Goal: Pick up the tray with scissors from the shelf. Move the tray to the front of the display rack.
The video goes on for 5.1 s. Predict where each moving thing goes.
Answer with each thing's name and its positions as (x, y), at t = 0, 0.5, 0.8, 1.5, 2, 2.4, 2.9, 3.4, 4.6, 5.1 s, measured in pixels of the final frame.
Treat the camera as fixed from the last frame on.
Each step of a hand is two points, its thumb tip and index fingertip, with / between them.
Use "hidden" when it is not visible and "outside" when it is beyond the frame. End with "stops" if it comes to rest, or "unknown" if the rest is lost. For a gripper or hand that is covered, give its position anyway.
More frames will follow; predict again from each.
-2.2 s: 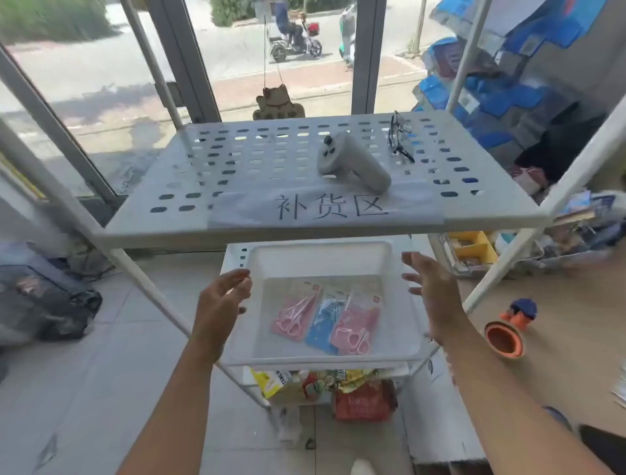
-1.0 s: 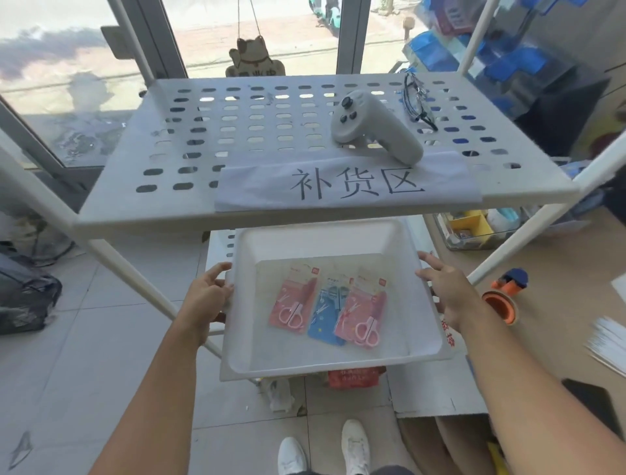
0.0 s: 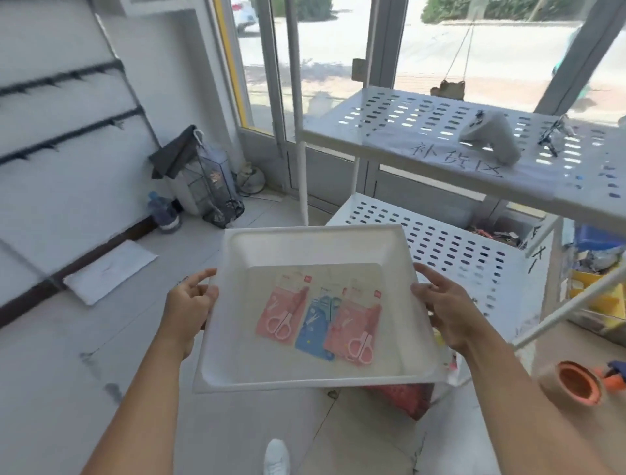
white plastic tray: (318, 308) (73, 403) outside outside outside outside outside outside outside outside
left hand: (214, 288)/(219, 270) outside outside unknown
right hand: (412, 286)/(410, 266) (188, 317)/(183, 292) outside outside outside outside outside outside outside outside

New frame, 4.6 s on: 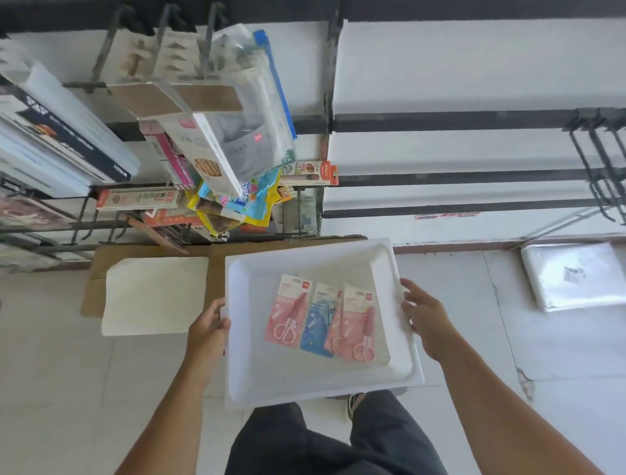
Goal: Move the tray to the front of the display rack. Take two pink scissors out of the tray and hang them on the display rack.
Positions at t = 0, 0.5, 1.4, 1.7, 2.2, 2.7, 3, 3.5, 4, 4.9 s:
white plastic tray: (318, 321) (309, 306) stops
pink scissors pack: (289, 310) (289, 310) (289, 310) (288, 300) (285, 305) (281, 300) (286, 291) (363, 249) (572, 160) hidden
pink scissors pack: (358, 324) (358, 324) (358, 324) (347, 317) (347, 311) (333, 307) (340, 291) (453, 235) outside hidden
left hand: (227, 319)/(233, 302) (226, 297)/(227, 279) (275, 291)/(276, 287) (299, 310)/(280, 297) (282, 304)/(282, 297) (279, 299)/(277, 289) (282, 292)/(282, 279) (377, 264)/(381, 246) outside unknown
right hand: (406, 307)/(396, 283) (389, 301)/(379, 273) (357, 297)/(352, 284) (349, 311)/(352, 299) (331, 328)/(357, 307) (346, 313)/(338, 302) (348, 291)/(348, 298) (484, 253)/(484, 245) outside unknown

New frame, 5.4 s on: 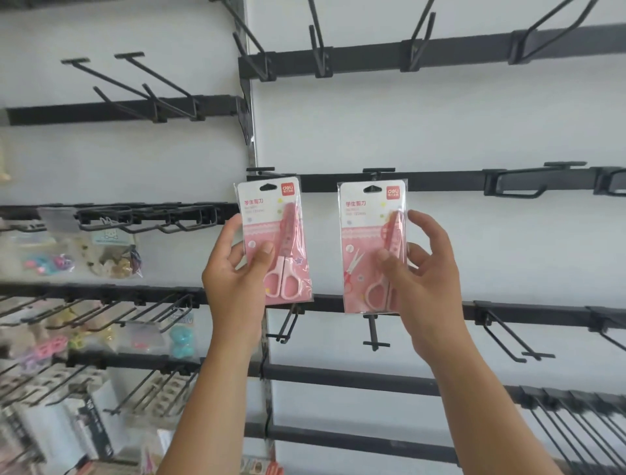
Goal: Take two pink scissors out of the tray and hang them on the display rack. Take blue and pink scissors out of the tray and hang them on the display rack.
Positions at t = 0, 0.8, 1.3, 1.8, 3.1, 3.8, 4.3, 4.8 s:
pink scissors pack: (274, 241) (274, 250) (275, 247) (286, 247) stops
left hand: (271, 244)/(248, 214) (266, 247)/(247, 221) (271, 263)/(264, 241) (280, 332)/(265, 310) outside/(192, 474) outside outside outside
right hand: (381, 252)/(404, 213) (384, 252)/(403, 224) (393, 261)/(409, 233) (391, 310)/(390, 289) outside/(228, 469) outside outside outside

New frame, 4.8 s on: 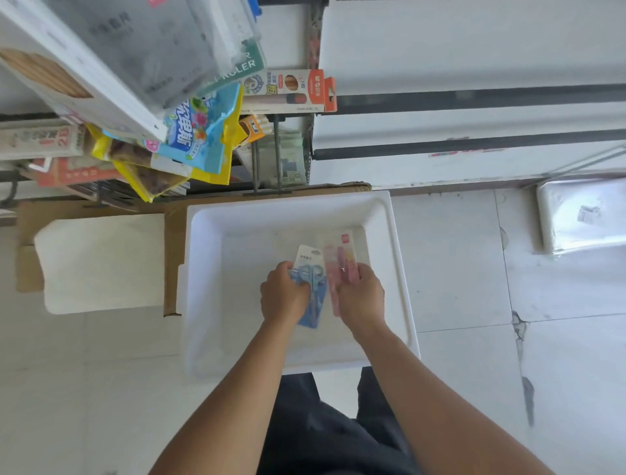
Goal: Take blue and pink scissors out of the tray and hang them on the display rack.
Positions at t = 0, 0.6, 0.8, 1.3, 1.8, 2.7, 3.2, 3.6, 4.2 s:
pink scissors pack: (341, 272) (358, 259) (357, 249) (434, 272) hidden hidden hidden hidden hidden
blue scissors pack: (309, 286) (318, 282) (299, 280) (231, 265) hidden hidden hidden hidden hidden
left hand: (304, 281)/(296, 269) (324, 283)/(316, 270) (302, 280)/(295, 266) (246, 276)/(230, 246) unknown
right hand: (345, 275)/(343, 279) (362, 274)/(367, 258) (359, 262)/(363, 247) (448, 249)/(431, 247) unknown

